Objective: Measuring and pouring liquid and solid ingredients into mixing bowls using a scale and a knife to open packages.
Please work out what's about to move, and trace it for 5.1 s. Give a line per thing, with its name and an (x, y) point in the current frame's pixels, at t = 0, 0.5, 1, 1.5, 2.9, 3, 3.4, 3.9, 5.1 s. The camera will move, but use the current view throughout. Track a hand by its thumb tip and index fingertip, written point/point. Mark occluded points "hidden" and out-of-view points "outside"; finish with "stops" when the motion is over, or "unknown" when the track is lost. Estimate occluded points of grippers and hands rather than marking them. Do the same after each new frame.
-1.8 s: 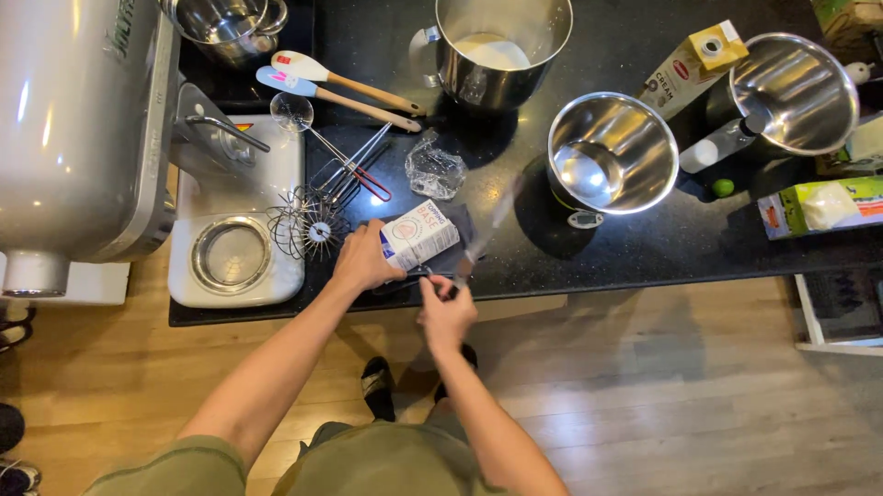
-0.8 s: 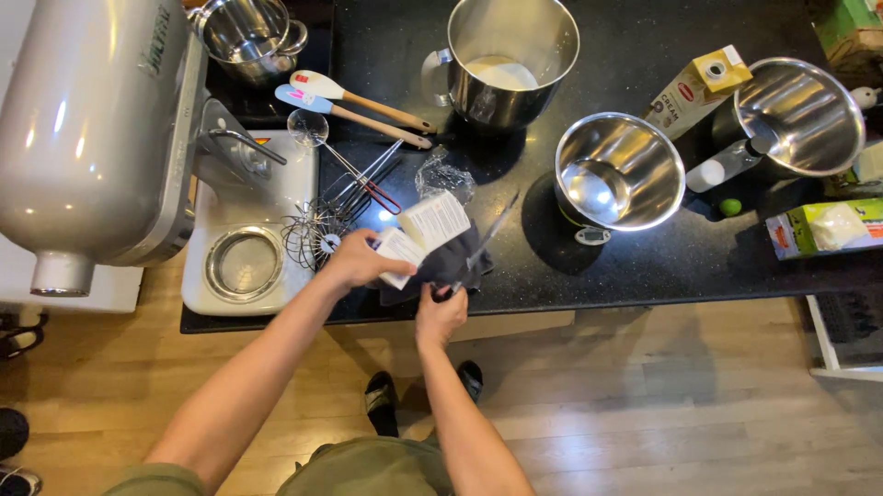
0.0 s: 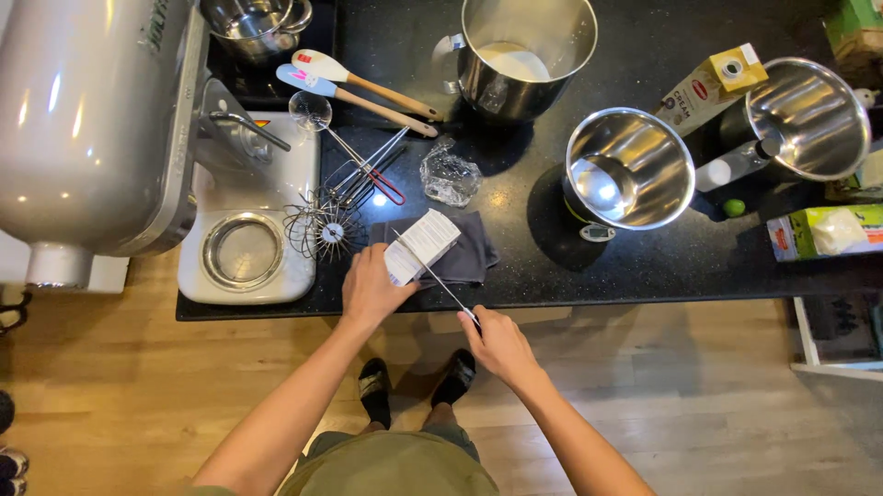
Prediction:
long serrated knife with black handle: (441, 282) (458, 290) (423, 267) (433, 277) (483, 220) (483, 229) (498, 252) (504, 271) (531, 194)
larger half of white printed carton: (433, 236) (426, 231) (429, 234) (429, 234) (429, 234) (429, 234) (429, 234) (435, 227) (439, 108)
smaller half of white and blue carton: (402, 262) (397, 262) (400, 265) (401, 266) (378, 263) (381, 262) (388, 261) stops
left hand: (414, 284)/(385, 253) (410, 277)/(382, 251) (414, 279)/(386, 252) (416, 283)/(387, 257) (398, 278)/(364, 246) (398, 276)/(364, 243) (408, 281)/(375, 234) (446, 251)/(418, 210) (423, 91)/(442, 96)
right hand: (461, 316)/(477, 324) (487, 319)/(505, 327) (438, 285)/(456, 290) (451, 300)/(469, 303) (480, 269)/(500, 279) (479, 276)/(500, 286) (489, 298)/(505, 309) (492, 315)/(506, 327) (561, 245)/(555, 270)

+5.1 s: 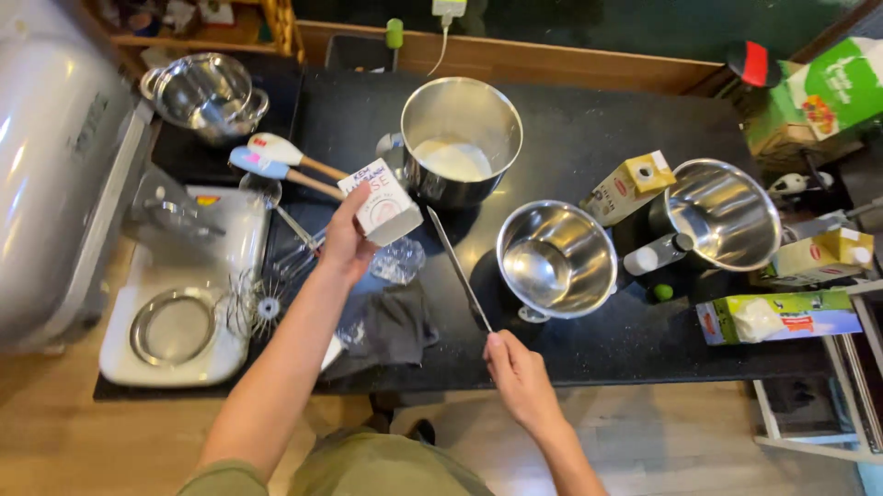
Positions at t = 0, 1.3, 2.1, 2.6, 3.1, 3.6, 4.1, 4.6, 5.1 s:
long serrated knife with black handle: (466, 287) (463, 320) (450, 289) (424, 269) (433, 261) (442, 253) (429, 250) (431, 252) (441, 267)
larger half of white printed carton: (381, 203) (400, 313) (396, 255) (391, 253) (401, 253) (412, 258) (419, 260) stops
white block of frozen cream: (392, 220) (398, 299) hidden hidden hidden hidden hidden hidden hidden
left hand: (363, 189)/(384, 191) (417, 316)/(370, 305) (401, 242)/(373, 263) (392, 255)/(380, 262) (403, 257)/(397, 265) (403, 240)/(382, 259) (409, 243)/(387, 256) (408, 250)/(391, 263) (406, 249)/(394, 265)
right hand: (494, 339)/(491, 362) (496, 348)/(497, 373) (469, 313)/(471, 334) (440, 290)/(452, 303) (451, 275)/(462, 288) (462, 264)/(479, 282) (437, 261)/(460, 289) (440, 270)/(456, 278) (458, 296)/(476, 301)

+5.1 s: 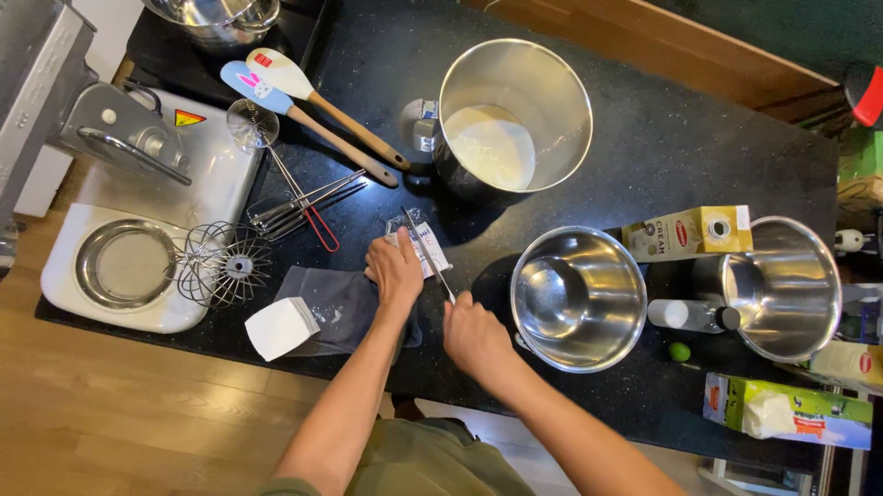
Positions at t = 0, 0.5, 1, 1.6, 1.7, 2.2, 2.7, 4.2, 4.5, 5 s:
long serrated knife with black handle: (436, 270) (444, 287) (433, 274) (480, 194) (467, 163) (482, 134) (546, 90) (713, 269) (710, 290) (700, 304)
larger half of white printed carton: (424, 249) (423, 245) (417, 242) (415, 242) (419, 241) (421, 230) (465, 191) (594, 279) (603, 292) (601, 295)
white block of frozen cream: hidden hidden hidden hidden hidden hidden (457, 182) (585, 290) (590, 299) (582, 299)
left hand: (405, 232)/(389, 243) (403, 227)/(386, 241) (396, 228)/(381, 241) (390, 213)/(375, 220) (396, 211)/(377, 215) (417, 218)/(382, 208) (455, 177)/(415, 163) (588, 275)/(582, 243) (597, 268)/(582, 245) (585, 265)/(570, 249)
right hand: (445, 309)/(464, 319) (455, 328)/(473, 337) (445, 311)/(460, 317) (453, 269)/(480, 258) (440, 251)/(469, 240) (429, 239)/(462, 229) (467, 203)/(507, 198) (633, 301)/(657, 313) (642, 307)/(667, 317) (647, 315)/(671, 327)

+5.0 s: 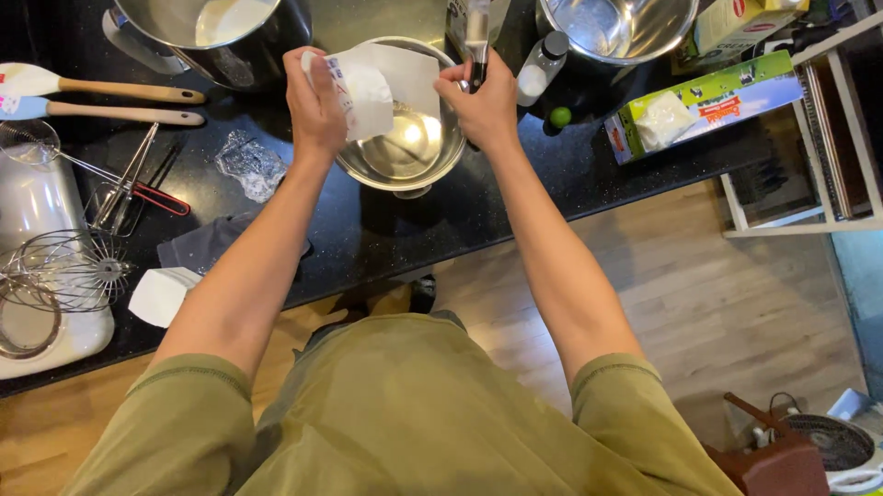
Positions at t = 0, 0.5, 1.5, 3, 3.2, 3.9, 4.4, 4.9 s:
long serrated knife with black handle: (477, 30) (480, 81) (484, 153) (501, 58) (464, 19) outside outside outside
larger half of white printed carton: (375, 85) (319, 84) (267, 108) (296, 100) (317, 87) (346, 81) (351, 79) (323, 80)
white block of frozen cream: (366, 103) (340, 101) (289, 125) (317, 108) (333, 100) (354, 99) stops
left hand: (319, 60)/(321, 57) (255, 68)/(321, 70) (209, 104)/(273, 90) (234, 85)/(297, 84) (246, 70)/(307, 72) (272, 54)/(334, 72) (272, 50)/(333, 74) (267, 58)/(327, 77)
right hand: (438, 79)/(468, 76) (331, 17)/(338, 5) (414, 173)/(442, 178) (428, 121)/(442, 126) (402, 94)/(420, 108) (387, 47)/(421, 69) (376, 50)/(413, 62) (333, 47)/(382, 49)

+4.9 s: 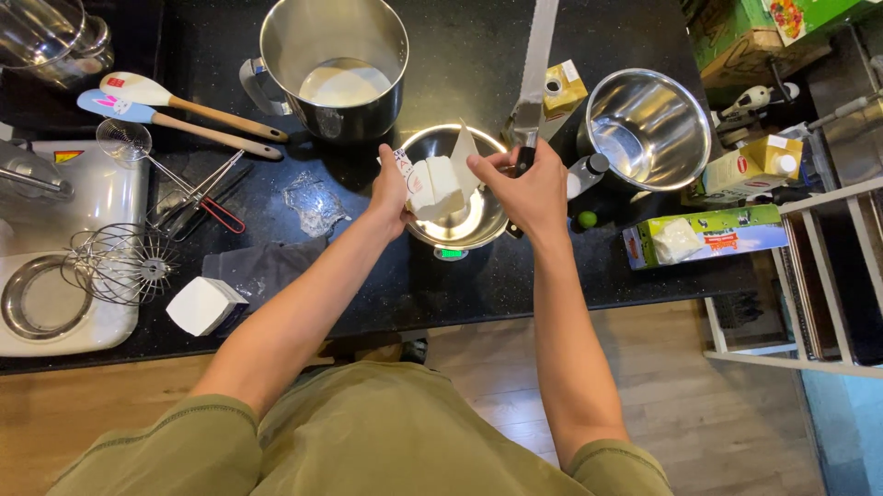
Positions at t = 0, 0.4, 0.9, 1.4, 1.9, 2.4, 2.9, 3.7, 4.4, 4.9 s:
long serrated knife with black handle: (531, 94) (538, 91) (537, 86) (537, 96) (536, 105) (521, 117) (508, 136) (525, 138) (532, 124) (517, 100)
larger half of white printed carton: (437, 174) (441, 177) (446, 176) (453, 177) (455, 179) (461, 179) (465, 179) (475, 171) (467, 155) (443, 150)
white block of frozen cream: (437, 190) (442, 193) (451, 189) (456, 190) (455, 193) (455, 193) (455, 193) (456, 194) (441, 215) (441, 215)
left hand: (385, 146)/(423, 167) (393, 152)/(426, 172) (409, 147)/(439, 168) (421, 143)/(442, 174) (426, 144)/(441, 179) (443, 149)/(430, 164) (446, 153)/(441, 155) (440, 174)/(444, 169) (431, 140)/(439, 137) (399, 127)/(421, 129)
right hand: (476, 160)/(511, 167) (490, 160)/(515, 158) (490, 157)/(515, 153) (494, 168)/(514, 163) (494, 174)/(513, 170) (497, 184)/(510, 181) (495, 193)/(504, 190) (498, 197)/(508, 196) (507, 188)/(517, 187) (484, 172)/(500, 166)

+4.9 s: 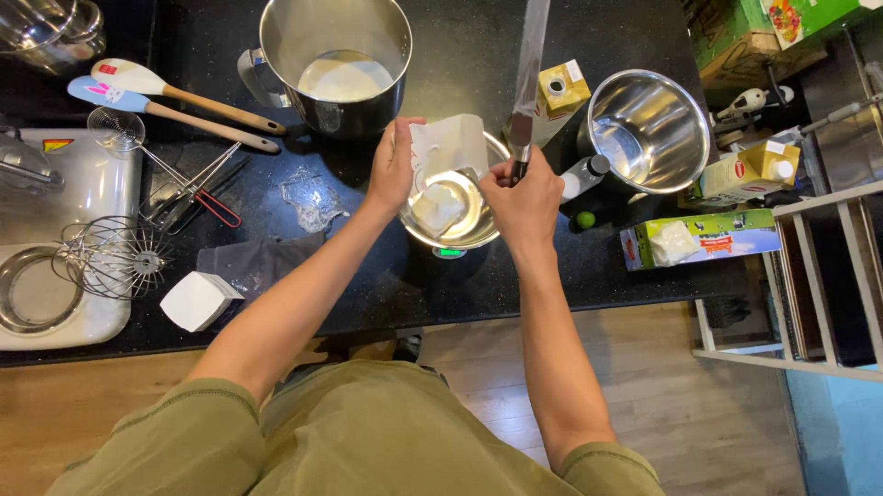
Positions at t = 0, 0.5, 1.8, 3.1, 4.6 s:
long serrated knife with black handle: (524, 99) (408, 112) (241, 225) outside outside
larger half of white printed carton: (447, 147) (410, 182) (124, 341) outside outside
left hand: (402, 123)/(424, 126) (393, 143)/(395, 144) (31, 372)/(62, 331) outside outside
right hand: (488, 171)/(505, 166) (414, 192)/(432, 183) (240, 333)/(265, 320) outside outside

